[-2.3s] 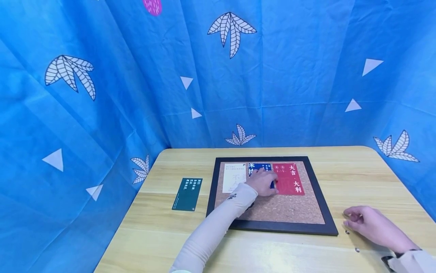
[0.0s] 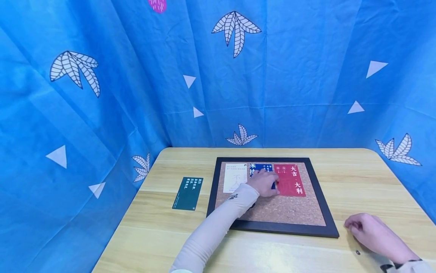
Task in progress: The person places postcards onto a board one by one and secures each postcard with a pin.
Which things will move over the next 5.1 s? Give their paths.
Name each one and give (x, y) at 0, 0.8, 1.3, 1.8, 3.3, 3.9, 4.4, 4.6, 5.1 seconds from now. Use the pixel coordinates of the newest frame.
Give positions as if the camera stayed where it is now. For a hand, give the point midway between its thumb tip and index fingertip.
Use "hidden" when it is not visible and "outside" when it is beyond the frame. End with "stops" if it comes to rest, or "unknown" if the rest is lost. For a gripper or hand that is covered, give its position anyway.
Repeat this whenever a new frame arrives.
small metal pin: (346, 227) (343, 217) (342, 208) (337, 197) (326, 175) (318, 166) (313, 162) (311, 162) (305, 161)
right hand: (346, 228) (344, 218) (343, 210) (336, 199) (326, 177) (318, 168) (312, 163) (311, 163) (304, 162)

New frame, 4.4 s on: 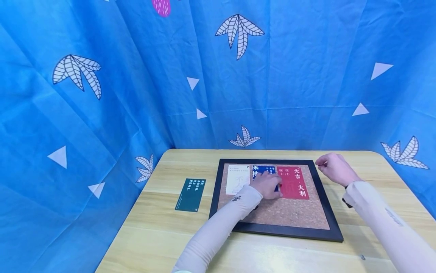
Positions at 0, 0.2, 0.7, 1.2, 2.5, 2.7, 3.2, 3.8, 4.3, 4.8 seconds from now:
small metal pin: (317, 165) (315, 165) (308, 164) (303, 164) (298, 167) (297, 167) (298, 167) hidden hidden hidden
right hand: (316, 166) (315, 166) (308, 164) (302, 165) (298, 168) (298, 169) (297, 169) (296, 171) (298, 170) (300, 173)

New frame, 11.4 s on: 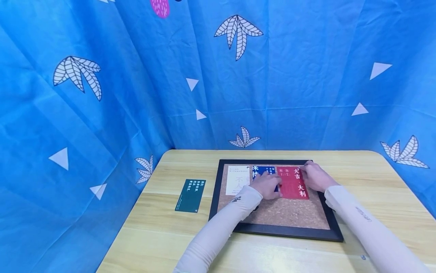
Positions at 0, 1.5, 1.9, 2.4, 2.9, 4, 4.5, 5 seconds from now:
left hand: (281, 191) (281, 192) (280, 192) (281, 192) (279, 193) (222, 165) (201, 167) (191, 173)
right hand: (299, 172) (327, 200) stops

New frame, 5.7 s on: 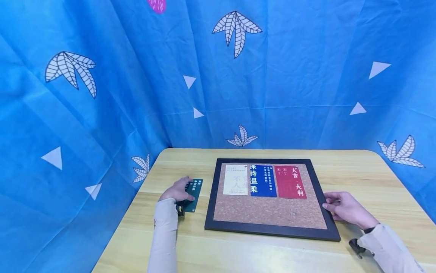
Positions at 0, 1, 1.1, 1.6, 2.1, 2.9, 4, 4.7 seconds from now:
green postcard: (189, 196) (186, 204) (186, 204) (187, 201) (187, 198) (188, 190) (208, 180) (232, 180)
left hand: (190, 189) (179, 193) (178, 193) (174, 189) (173, 186) (172, 181) (189, 173) (212, 175)

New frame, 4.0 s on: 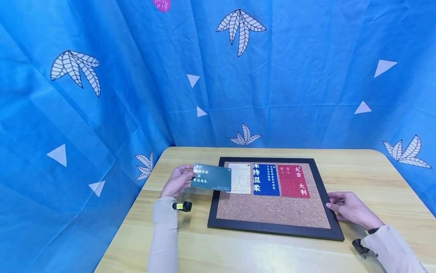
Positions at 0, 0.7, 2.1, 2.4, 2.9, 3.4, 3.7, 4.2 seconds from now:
green postcard: (211, 178) (235, 179) (266, 205) (267, 208) stops
left hand: (192, 172) (215, 174) (245, 199) (246, 202) stops

